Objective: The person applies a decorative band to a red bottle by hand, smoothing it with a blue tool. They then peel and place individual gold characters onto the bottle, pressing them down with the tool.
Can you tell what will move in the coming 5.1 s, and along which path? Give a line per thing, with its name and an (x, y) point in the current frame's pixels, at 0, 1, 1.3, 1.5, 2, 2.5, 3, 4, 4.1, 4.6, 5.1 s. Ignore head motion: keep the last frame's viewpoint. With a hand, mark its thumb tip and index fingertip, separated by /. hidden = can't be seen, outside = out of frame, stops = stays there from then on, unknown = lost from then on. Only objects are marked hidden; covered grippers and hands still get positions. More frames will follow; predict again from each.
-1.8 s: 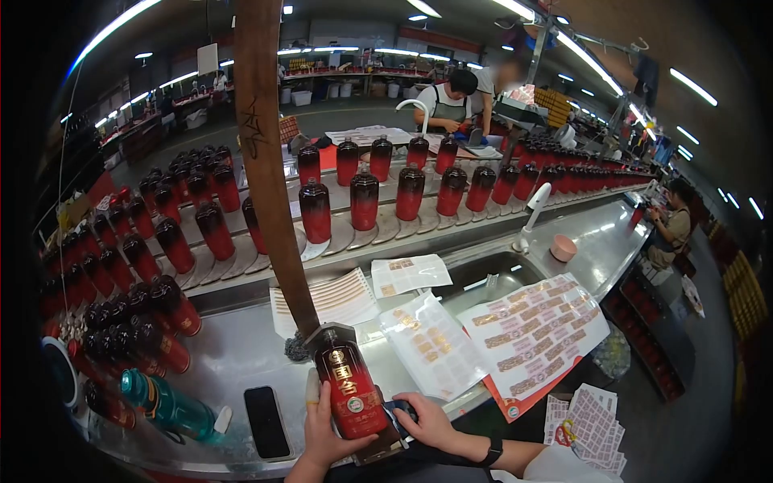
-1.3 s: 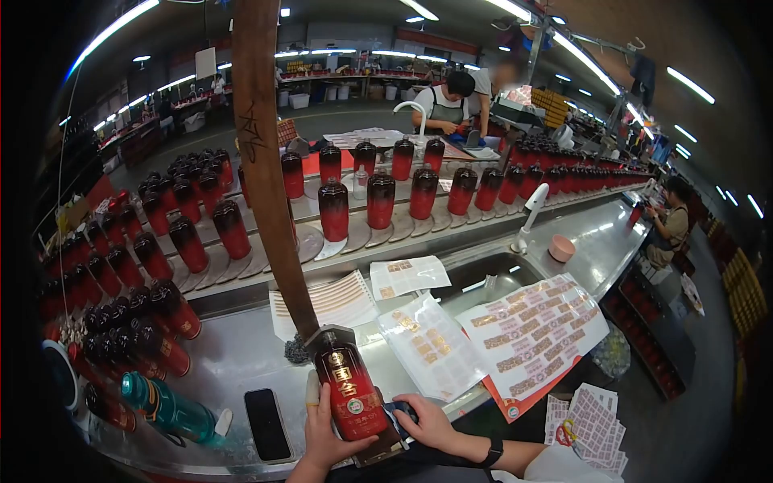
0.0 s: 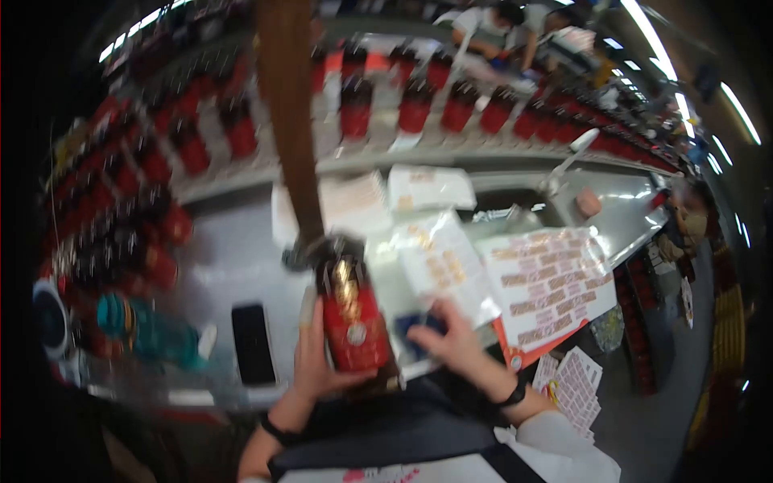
blue smoothing card: (419, 331) (359, 257) (362, 269) (385, 281) (435, 308) (480, 281) (394, 194) (379, 179) (388, 172) (479, 332) hidden
thin gold decal strip: hidden hidden hidden hidden hidden hidden hidden hidden (367, 150) (423, 308) (404, 359)
left hand: (373, 375)/(315, 301) (373, 374)/(316, 296) (372, 373)/(317, 296) (372, 373)/(314, 296) (377, 369)/(331, 299) (372, 363)/(313, 292) (373, 368)/(316, 292) (370, 370)/(312, 294) (370, 371)/(313, 294) (374, 365)/(322, 299) (395, 390)/(394, 369)
right hand: (411, 332)/(420, 300) (364, 291)/(346, 281) (372, 304)/(351, 295) (372, 372)/(351, 368) (427, 308)/(430, 281) (466, 245)/(463, 270) (374, 182)/(384, 181) (365, 156)/(369, 153) (371, 146)/(376, 144) (446, 300)/(446, 295) (410, 390)/(404, 382)

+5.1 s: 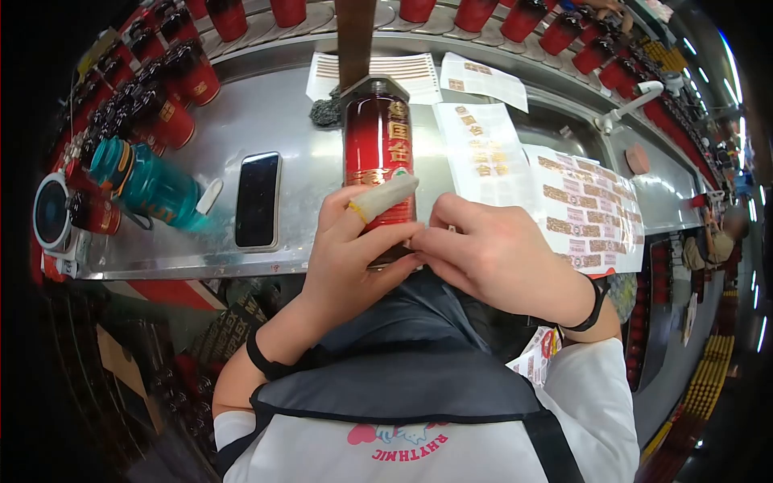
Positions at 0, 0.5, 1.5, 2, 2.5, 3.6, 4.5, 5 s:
red bottle with gold characters and round emblem: (379, 155) (375, 163) (368, 164) (370, 167) stops
thin gold decal strip: (433, 219) (394, 278) (386, 222) stops
left hand: (411, 261)/(419, 227) (387, 267)/(405, 252) (359, 229)/(354, 223) (363, 230)/(351, 223) (365, 228)/(352, 224) (357, 228)/(351, 225) stops
right hand: (432, 260)/(428, 245) (410, 277)/(391, 232) (406, 221)/(417, 223) stops

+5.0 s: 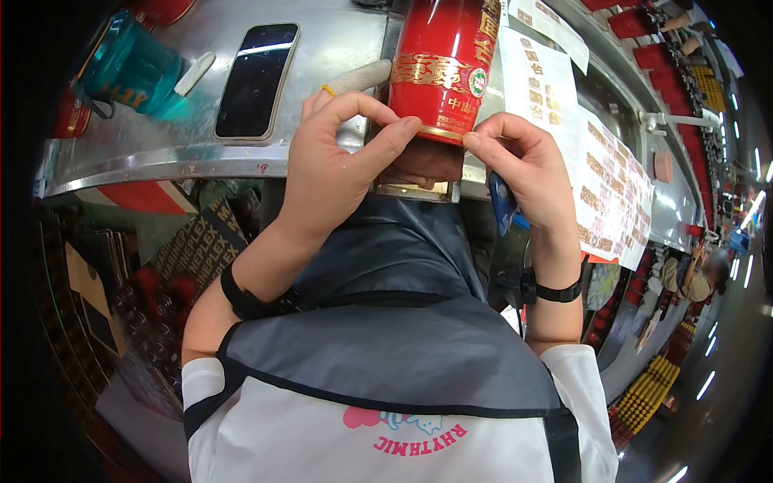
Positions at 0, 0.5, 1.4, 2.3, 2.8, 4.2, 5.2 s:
red bottle with gold characters and round emblem: (442, 58) (439, 59) (422, 57) stops
blue smoothing card: (502, 203) (500, 200) (500, 189) (499, 189) (499, 191) (530, 209) (535, 220)
thin gold decal strip: (441, 134) (432, 132) (454, 139) (455, 137) (436, 129) (462, 139) (472, 143)
left hand: (399, 129)/(389, 125) (391, 123)/(383, 122) (420, 140)/(382, 63) (421, 124)/(384, 60) (437, 132)/(385, 57) (416, 144)/(383, 55) (423, 142)/(389, 59)
right hand: (466, 137)/(471, 149) (466, 139)/(471, 145) (471, 140)/(472, 143) (469, 137)/(472, 143) (471, 138)/(472, 142) (506, 154)/(507, 154) (516, 162)/(516, 163)

